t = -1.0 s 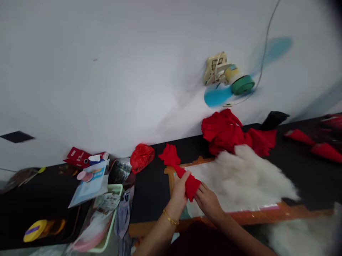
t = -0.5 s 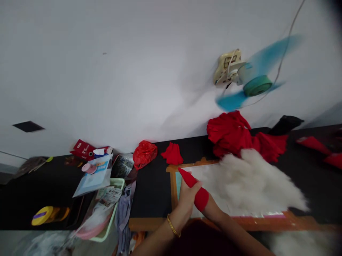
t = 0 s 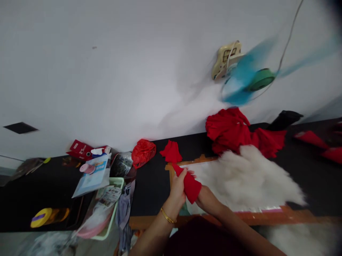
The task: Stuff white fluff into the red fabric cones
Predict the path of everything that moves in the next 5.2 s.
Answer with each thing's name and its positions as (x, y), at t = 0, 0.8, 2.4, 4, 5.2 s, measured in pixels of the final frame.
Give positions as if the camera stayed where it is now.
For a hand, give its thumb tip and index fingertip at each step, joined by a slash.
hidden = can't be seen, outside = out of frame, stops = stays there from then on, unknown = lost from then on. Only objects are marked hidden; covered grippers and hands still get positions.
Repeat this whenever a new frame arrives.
red fabric cone: (190, 185) (195, 193) (187, 183) (188, 187) (188, 178)
left hand: (187, 168)/(186, 169) (202, 183)/(198, 184) (183, 172)/(187, 175) (190, 179)/(192, 182) (191, 172)/(192, 173)
right hand: (193, 193)/(185, 191) (192, 195)/(185, 190) (198, 186)/(193, 180) (193, 192)/(187, 194) (195, 182)/(194, 184)

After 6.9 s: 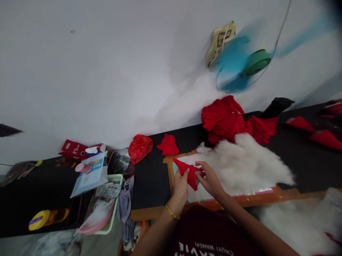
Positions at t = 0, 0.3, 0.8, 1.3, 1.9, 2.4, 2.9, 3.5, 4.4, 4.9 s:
red fabric cone: (188, 173) (187, 170) (189, 169) (188, 169) (193, 172) (195, 174) (194, 171) (191, 168) (185, 169) (187, 175)
left hand: (191, 168)/(187, 165) (183, 164)/(188, 165) (187, 165)/(194, 167) (189, 165)/(190, 165) (196, 173)/(194, 165) (188, 164)/(186, 159) (193, 165)/(198, 163) (187, 159)/(185, 157) (183, 161)/(183, 161) (190, 170)/(186, 167)
right hand: (199, 173)/(196, 166) (196, 182)/(190, 176) (193, 183)/(189, 171) (193, 179)/(193, 179) (200, 174)/(199, 179) (194, 174)/(197, 177) (190, 177)/(193, 190) (191, 167)/(191, 181) (189, 181)/(184, 179) (189, 193)/(184, 189)

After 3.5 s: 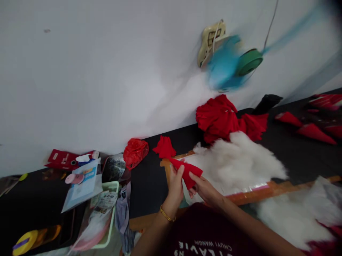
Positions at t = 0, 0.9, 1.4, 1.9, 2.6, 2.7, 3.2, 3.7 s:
red fabric cone: (189, 173) (182, 173) (185, 179) (180, 181) (186, 169) (185, 167) (188, 171) (180, 177)
left hand: (184, 164)/(183, 161) (180, 166)/(180, 165) (188, 175)/(184, 171) (175, 170)/(177, 171) (179, 170)/(179, 165) (186, 174)/(176, 165) (187, 187)/(179, 167) (189, 178)/(182, 171)
right hand: (189, 172)/(189, 186) (188, 185)/(183, 184) (188, 198)/(183, 194) (190, 179)/(189, 171) (191, 170)/(191, 169) (190, 172)/(192, 170) (193, 178)/(191, 169) (190, 192)/(186, 187)

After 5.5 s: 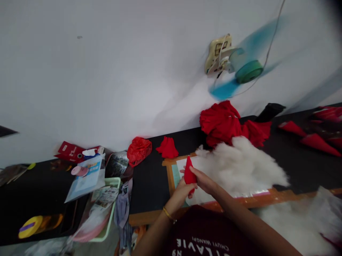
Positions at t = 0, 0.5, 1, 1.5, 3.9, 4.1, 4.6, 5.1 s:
red fabric cone: (190, 175) (192, 181) (194, 181) (193, 179) (308, 148) stops
right hand: (190, 166)/(183, 173) (192, 171)/(190, 172) (198, 173)/(195, 177) (205, 174)/(204, 169) (313, 159)/(315, 160) (285, 161)/(282, 159) (213, 165)/(210, 165) (175, 165)/(171, 163)

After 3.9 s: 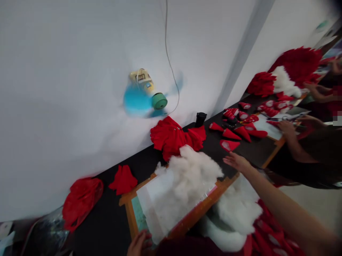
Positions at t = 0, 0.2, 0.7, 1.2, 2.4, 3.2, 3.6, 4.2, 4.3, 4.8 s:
red fabric cone: hidden hidden hidden hidden (135, 233) (158, 208) (160, 203) (148, 199) (148, 202) (129, 224)
left hand: (147, 231)/(147, 232) (150, 229)/(151, 229) (155, 228)/(154, 233) (137, 246)/(139, 253) (129, 227)/(130, 228) (155, 198)/(158, 198) (157, 193)/(156, 189) (159, 201)/(159, 191) (153, 212)/(148, 199) (128, 211)/(128, 209)
right hand: (227, 154)/(228, 154) (214, 161)/(213, 160) (170, 185)/(167, 186) (133, 202)/(128, 202) unknown

